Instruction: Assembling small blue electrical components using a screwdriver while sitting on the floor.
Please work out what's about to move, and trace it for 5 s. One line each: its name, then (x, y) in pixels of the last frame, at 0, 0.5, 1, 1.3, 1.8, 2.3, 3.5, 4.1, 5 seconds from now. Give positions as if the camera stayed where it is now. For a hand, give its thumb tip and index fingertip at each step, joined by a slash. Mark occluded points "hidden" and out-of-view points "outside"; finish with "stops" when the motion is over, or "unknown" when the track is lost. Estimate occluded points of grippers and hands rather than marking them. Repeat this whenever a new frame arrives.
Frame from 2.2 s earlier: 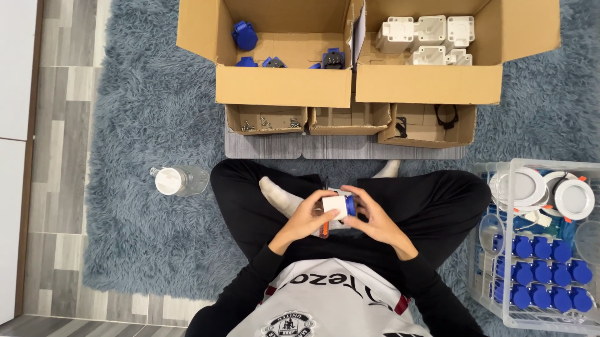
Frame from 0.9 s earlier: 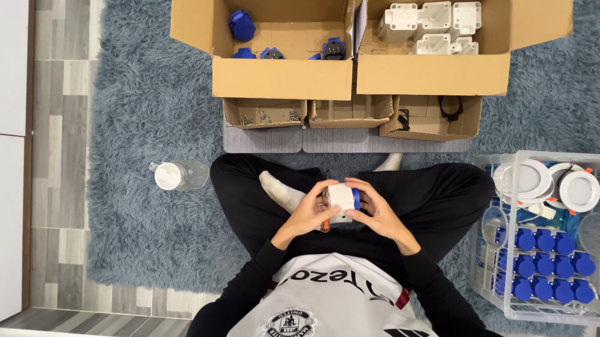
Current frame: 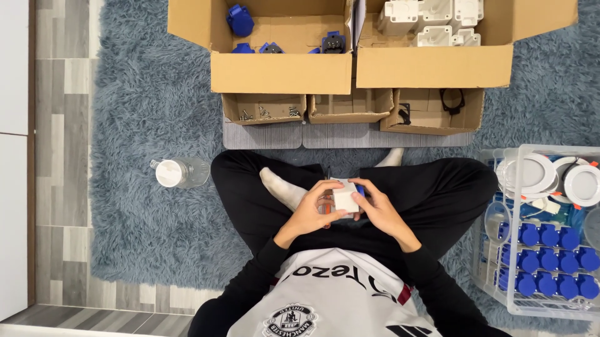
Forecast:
assembled blue and white socket: (348, 198) (344, 196) (350, 196) (362, 195) (362, 199) (405, 198) (572, 221) outside outside
left hand: (346, 212)/(343, 185) (342, 206)/(337, 178) (344, 202)/(345, 183) (357, 217)/(357, 184) (351, 206)/(351, 185) (360, 214)/(362, 183) (328, 174)/(326, 165) (322, 112)/(329, 95) (294, 8)/(288, 4)
right hand: (356, 193)/(349, 182) (347, 210)/(347, 179) (351, 212)/(351, 184) (368, 191)/(360, 179) (355, 219)/(359, 182) (399, 209)/(403, 185) (567, 209)/(565, 205) (539, 185)/(553, 178) (436, 167)/(448, 158)

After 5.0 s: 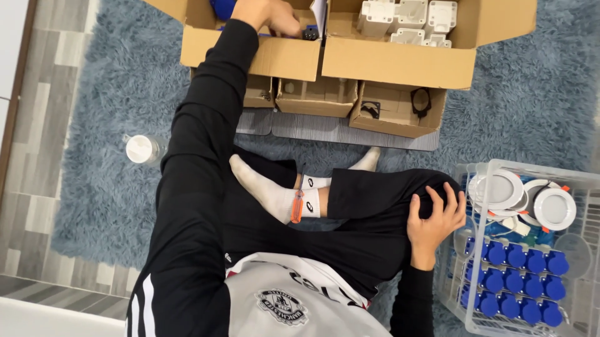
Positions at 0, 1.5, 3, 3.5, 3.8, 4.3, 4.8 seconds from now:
blue socket with black terminal back: hidden (293, 155) (323, 143) (324, 137) stops
black rubber gasket: (370, 110) (370, 116) (372, 118) (324, 158) (320, 164) (311, 148) (314, 128)
left hand: (290, 35)/(287, 31) (306, 177)/(293, 137) (326, 158)/(325, 131) (328, 172)/(331, 160) (325, 168)/(328, 166) (318, 160)/(324, 162) (317, 146)/(323, 147)
right hand: (415, 197)/(427, 189) (386, 103)/(392, 119) (408, 126)/(405, 113) (355, 166)/(351, 162) (348, 170)/(344, 166) (342, 165)/(342, 165) (342, 150)/(340, 150)

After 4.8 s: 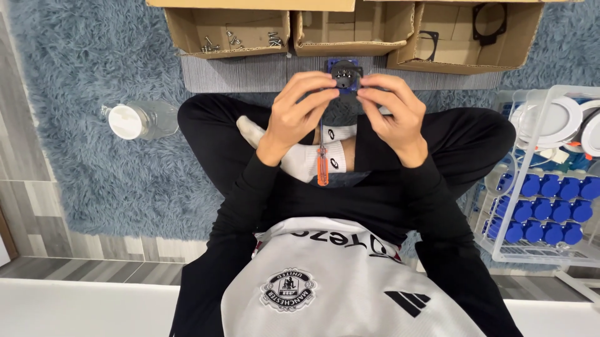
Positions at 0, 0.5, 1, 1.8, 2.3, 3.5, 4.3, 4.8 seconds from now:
blue socket with black terminal back: (345, 75) (346, 76) (347, 80) (347, 83) (345, 83) (351, 106) (314, 134) (300, 138)
black rubber gasket: (347, 83) (346, 70) (347, 74) (346, 78) (344, 79) (351, 106) (314, 130) (302, 135)
left hand: (330, 89)/(339, 90) (332, 81)/(339, 79) (333, 85)/(338, 84) (345, 107)/(333, 84) (349, 103)/(332, 70) (352, 128)/(334, 82) (318, 157)/(308, 116) (303, 163)/(287, 124)
right hand: (361, 90)/(359, 90) (360, 78)/(359, 74) (356, 84)/(356, 82) (359, 92)/(355, 89) (357, 92)/(354, 90) (378, 92)/(379, 81) outside outside

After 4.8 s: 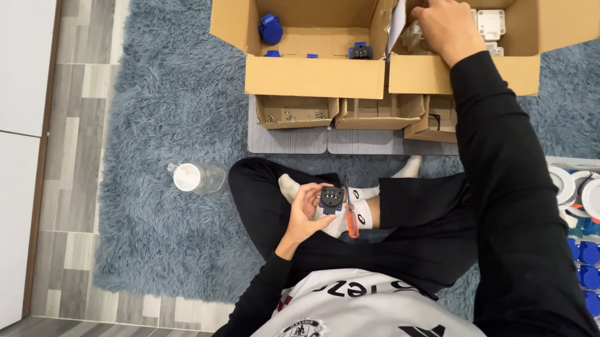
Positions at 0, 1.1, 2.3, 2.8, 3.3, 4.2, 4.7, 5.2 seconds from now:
blue socket with black terminal back: (331, 198) (348, 205) (333, 213) (330, 212) (319, 207) (318, 206) (323, 206) (324, 207)
white plastic socket housing: (415, 34) (372, 204) (341, 204) (337, 203) (330, 203) (330, 203) (334, 201) (334, 201)
small translucent plug: hidden hidden hidden hidden hidden (376, 116) (346, 199) (347, 201)
left hand: (332, 222)/(319, 188) (359, 222)/(347, 190) (344, 219)/(340, 187) (340, 212)/(336, 190) (326, 201)/(328, 190) (323, 200)/(327, 189) (330, 200)/(331, 188) (334, 204)/(331, 190)
right hand: (427, 38)/(417, 16) (366, 220)/(367, 190) (355, 222)/(353, 189) (360, 113)/(370, 109) (342, 112)/(350, 111) (373, 124)/(369, 113) (350, 208)/(346, 198) (353, 206)/(348, 199)

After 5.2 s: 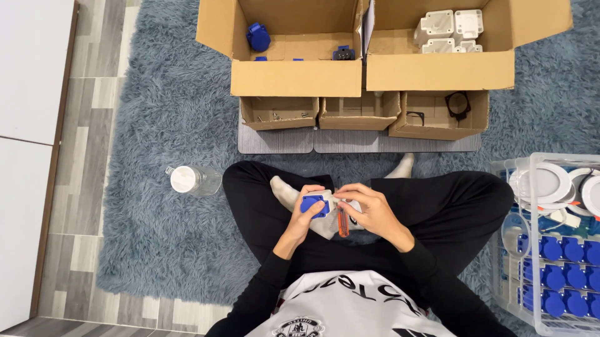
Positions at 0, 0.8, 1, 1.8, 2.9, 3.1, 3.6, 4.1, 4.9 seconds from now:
blue socket with black terminal back: (314, 206) (324, 211) (334, 214) (344, 174) (356, 144) stops
white plastic socket housing: (323, 199) (325, 199) (332, 201) (345, 162) (353, 150) stops
orange-handled screwdriver: (342, 217) (342, 217) (342, 217) (345, 220) (331, 77) (313, 81) (302, 90) (336, 76) (396, 114)
small metal screw: hidden hidden hidden hidden hidden hidden hidden (283, 99) (309, 140)
left hand: (323, 202)/(321, 190) (342, 214)/(329, 191) (350, 220)/(331, 192) (363, 194)/(349, 154) (361, 156)/(343, 132) (361, 159)/(341, 132) (349, 161)/(331, 137) (321, 149)/(306, 129) (310, 146)/(312, 136)
right hand: (339, 203)/(334, 196) (339, 205)/(337, 200) (347, 196)/(346, 208) (350, 226)/(335, 213) (359, 101)/(386, 82) (329, 100)/(346, 83) (331, 99)/(344, 82) (377, 88)/(395, 73) (431, 122)/(452, 107)

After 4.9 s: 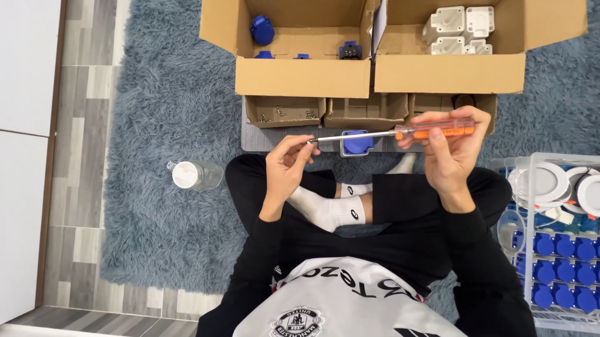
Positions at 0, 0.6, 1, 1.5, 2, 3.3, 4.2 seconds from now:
orange-handled screwdriver: (408, 133) (437, 142) (445, 137) (444, 99) (401, 92) (400, 98) (392, 103)
small metal screw: (311, 141) (339, 158) (351, 154) (377, 138) (367, 122) (371, 132) (367, 133)
left hand: (311, 146)/(314, 136) (333, 164)/(339, 158) (343, 160)/(351, 155) (369, 157)/(365, 132) (368, 148)/(356, 127) (366, 156)/(358, 132) (365, 157)/(357, 132)
right hand: (437, 128)/(459, 113) (449, 149)/(482, 122) (457, 148)/(491, 113) (450, 93)/(504, 51) (409, 86)/(416, 82) (408, 109)/(392, 55) (404, 115)/(376, 61)

